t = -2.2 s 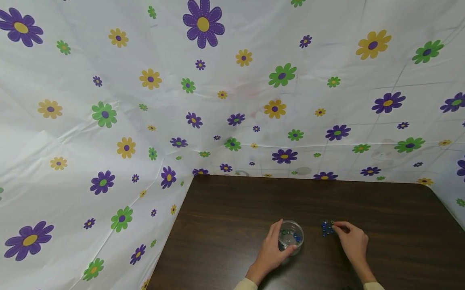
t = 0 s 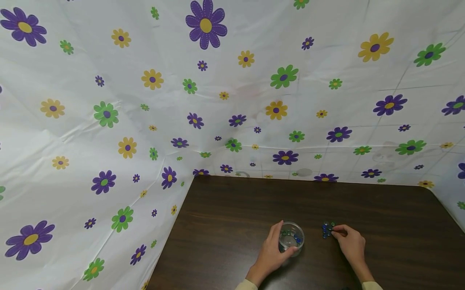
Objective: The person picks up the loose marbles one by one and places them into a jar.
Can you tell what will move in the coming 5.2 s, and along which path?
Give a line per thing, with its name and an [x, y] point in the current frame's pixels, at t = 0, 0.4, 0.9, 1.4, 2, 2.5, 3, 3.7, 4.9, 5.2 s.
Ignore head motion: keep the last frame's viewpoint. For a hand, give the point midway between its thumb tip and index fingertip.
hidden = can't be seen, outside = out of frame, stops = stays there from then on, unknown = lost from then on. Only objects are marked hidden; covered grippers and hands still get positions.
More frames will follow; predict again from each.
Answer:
dark glass marble: [332, 232] [333, 231] [319, 251] [315, 251] [309, 251] [311, 233] [303, 226] [294, 230] [293, 231] hidden

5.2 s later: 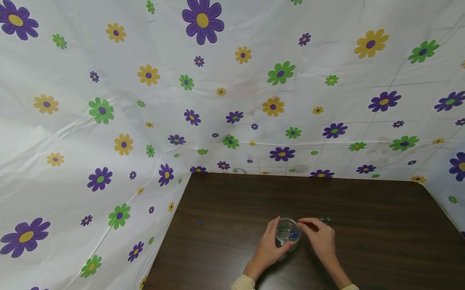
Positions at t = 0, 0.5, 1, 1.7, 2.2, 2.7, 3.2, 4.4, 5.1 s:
blue-green glass marble: [324, 228] [324, 228] [324, 228] [324, 228] [323, 228] [322, 228] [323, 228] [305, 219] [290, 226]
right hand: [304, 223] [326, 223] [331, 226] [330, 228] [328, 229] [328, 230] [328, 230] [310, 219] [295, 228]

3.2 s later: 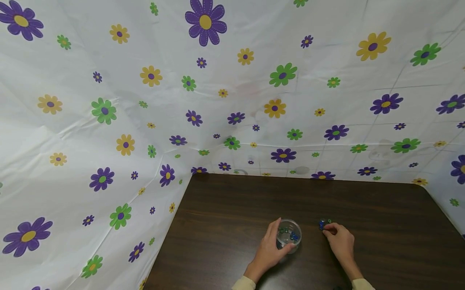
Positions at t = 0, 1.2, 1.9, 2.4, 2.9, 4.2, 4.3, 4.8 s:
blue-green glass marble: [324, 230] [306, 221] [291, 227] [290, 228] [290, 228] hidden hidden hidden
right hand: [330, 232] [311, 221] [296, 229] [294, 229] [294, 229] [308, 224] [310, 224] [319, 223]

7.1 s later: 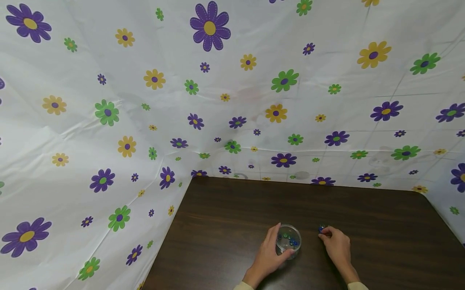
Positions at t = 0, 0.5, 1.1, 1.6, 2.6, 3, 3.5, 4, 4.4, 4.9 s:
blue glass marble: [320, 233] [320, 233] [320, 231] [321, 230] [297, 226] [290, 231] [289, 232] [287, 237] [284, 245] hidden
right hand: [325, 237] [325, 236] [325, 236] [326, 233] [302, 227] [294, 233] [293, 234] [293, 235] [297, 233] [314, 230]

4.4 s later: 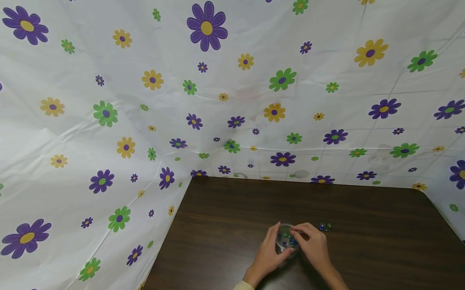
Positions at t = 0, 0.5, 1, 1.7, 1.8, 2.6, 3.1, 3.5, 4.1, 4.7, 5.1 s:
dark blue glass marble: [325, 229] [325, 229] [325, 229] [325, 229] [325, 229] [323, 228] [324, 230] [324, 230] [312, 225] [299, 228] [292, 231]
right hand: [297, 232] [313, 228] [327, 228] [329, 230] [329, 230] [328, 230] [329, 232] [327, 232] [316, 228] [304, 230] [297, 234]

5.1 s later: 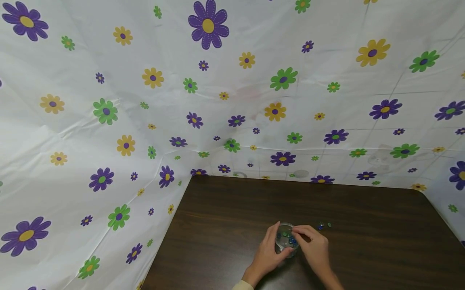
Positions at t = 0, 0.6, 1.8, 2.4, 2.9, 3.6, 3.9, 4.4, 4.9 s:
right hand: [297, 233] [294, 235] [305, 230] [310, 229] [314, 229] [324, 228] [327, 230] [332, 230] [336, 230]

